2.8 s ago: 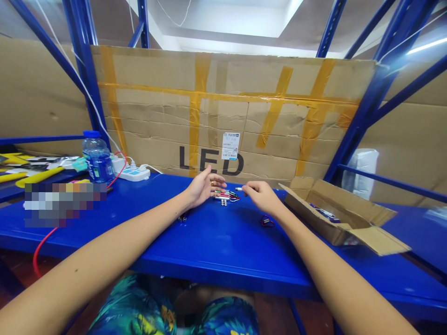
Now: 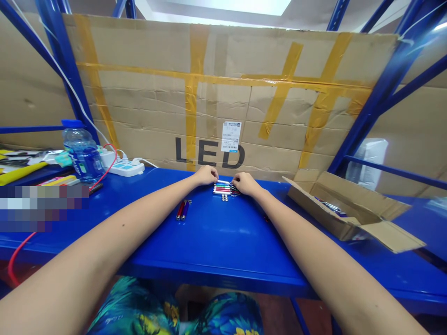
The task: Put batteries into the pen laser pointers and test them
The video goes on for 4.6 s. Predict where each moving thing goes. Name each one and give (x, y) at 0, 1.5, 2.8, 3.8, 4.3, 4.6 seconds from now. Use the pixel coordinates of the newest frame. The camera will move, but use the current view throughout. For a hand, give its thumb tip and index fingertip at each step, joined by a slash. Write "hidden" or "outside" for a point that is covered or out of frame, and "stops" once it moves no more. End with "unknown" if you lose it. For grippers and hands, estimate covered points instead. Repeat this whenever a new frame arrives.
purple pen laser pointer: (186, 209) (183, 213) (237, 192) stops
left hand: (216, 181)/(219, 181) (188, 201)/(189, 201) (204, 205)/(204, 206) (224, 198)/(223, 200) (217, 197)/(219, 199) (214, 199)/(216, 200)
right hand: (234, 182)/(232, 186) (191, 212)/(181, 212) (235, 196)/(231, 186) (238, 193)/(238, 195) (239, 196)/(239, 197) (240, 202)/(237, 202)

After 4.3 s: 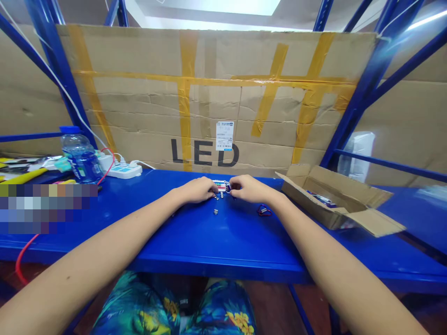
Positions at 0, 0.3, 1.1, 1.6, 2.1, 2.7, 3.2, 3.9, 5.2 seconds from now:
small metal end cap: (216, 211) (216, 211) (216, 211) (216, 211) (216, 211) (216, 211) (216, 211) (216, 211) (221, 182)
silver button battery: (217, 198) (214, 195) (226, 187) hidden hidden hidden hidden hidden hidden
silver button battery: (218, 197) (218, 197) (218, 197) (218, 197) (214, 194) (227, 189) hidden hidden hidden
silver button battery: (218, 197) (218, 197) (218, 197) (218, 197) (218, 197) (218, 197) (219, 197) (225, 188) hidden
left hand: (213, 195)/(216, 197) (211, 197)/(212, 198) (228, 186)/(232, 188) (213, 194)/(218, 195) (212, 197)/(213, 198) (225, 189)/(229, 191) (216, 200)/(217, 202) (224, 190)/(228, 193) (221, 184)/(221, 185)
right hand: (234, 192)/(234, 193) (235, 198)/(232, 198) (230, 195)/(226, 194) (235, 199)/(227, 198) (232, 200)/(226, 200) (233, 198)/(228, 198) (233, 198)/(227, 198) (228, 198)/(226, 198) (224, 191)/(228, 183)

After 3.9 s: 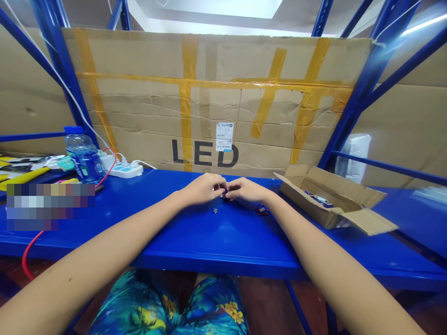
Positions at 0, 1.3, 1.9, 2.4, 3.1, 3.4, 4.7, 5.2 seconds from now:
small metal end cap: (215, 210) (221, 182) (221, 182) (221, 183) (221, 184) (222, 183) hidden hidden
left hand: (224, 190)/(227, 193) (221, 184)/(221, 185) (221, 186)/(221, 187) stops
right hand: (227, 197)/(225, 197) (224, 190)/(227, 183) (226, 183)/(226, 191) (224, 187)/(227, 185) (226, 187)/(227, 185) (226, 186)/(225, 187) stops

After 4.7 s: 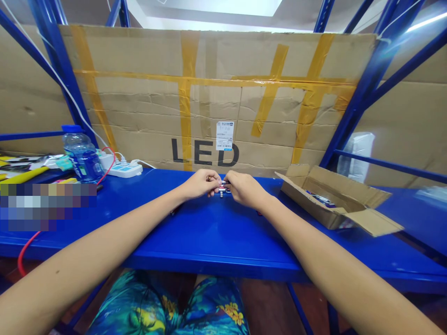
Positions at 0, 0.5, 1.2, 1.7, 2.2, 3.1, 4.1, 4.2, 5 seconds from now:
purple pen laser pointer: (226, 183) (229, 183) (230, 184) (229, 184) (226, 185) (220, 171) (219, 182) stops
purple keychain clip: (261, 211) (261, 211) (261, 211) (261, 211) (261, 211) (260, 206) (232, 190) (232, 190) (230, 187)
left hand: (222, 183)/(220, 186) (223, 187)/(222, 188) (224, 183)/(222, 186) (224, 184)/(222, 187) (225, 188)/(222, 191) (214, 166)/(210, 167) (227, 183)/(228, 183) (226, 187)/(229, 185) (225, 183)/(225, 185)
right hand: (229, 185)/(226, 186) (226, 186)/(227, 189) (224, 186)/(229, 183) (226, 185)/(226, 188) (225, 187)/(227, 191) (248, 201)/(259, 203) (224, 182)/(229, 185) (222, 181)/(230, 187) (226, 181)/(236, 187)

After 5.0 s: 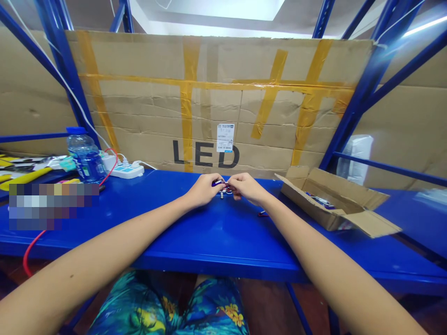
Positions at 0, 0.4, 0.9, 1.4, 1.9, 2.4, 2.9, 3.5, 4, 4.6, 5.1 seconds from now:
purple pen laser pointer: (219, 183) (219, 184) (219, 183) (219, 181) (218, 175) (219, 183) (223, 181) (226, 179) (230, 182) (228, 179) (226, 179)
left hand: (226, 184)/(225, 186) (225, 185)/(223, 188) (221, 184)/(223, 180) (223, 183)/(226, 182) (219, 177)/(218, 174) (224, 186)/(225, 188) (208, 160)/(216, 166) (204, 157)/(217, 169) stops
right hand: (227, 183)/(236, 188) (227, 184)/(231, 189) (230, 182)/(230, 188) (230, 181)/(231, 188) (233, 174)/(233, 180) (225, 185)/(226, 193) (226, 184)/(227, 192) (231, 177)/(236, 188) (230, 176)/(239, 188) (227, 176)/(238, 189) (226, 178)/(239, 188)

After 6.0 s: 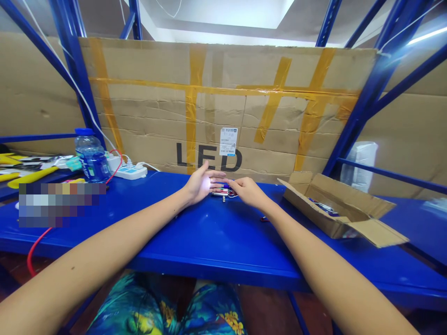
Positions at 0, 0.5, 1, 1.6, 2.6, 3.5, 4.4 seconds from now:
left hand: (208, 160)/(226, 175) (210, 160)/(228, 174) (211, 161)/(227, 175) (207, 160)/(226, 173) (209, 160)/(227, 174) (210, 159)/(227, 174) (221, 181)/(221, 179)
right hand: (226, 180)/(239, 194) (227, 182)/(235, 196) (228, 179)/(239, 193) (228, 178)/(242, 193) (230, 177)/(246, 190) (231, 176)/(246, 189) (237, 182)/(238, 183)

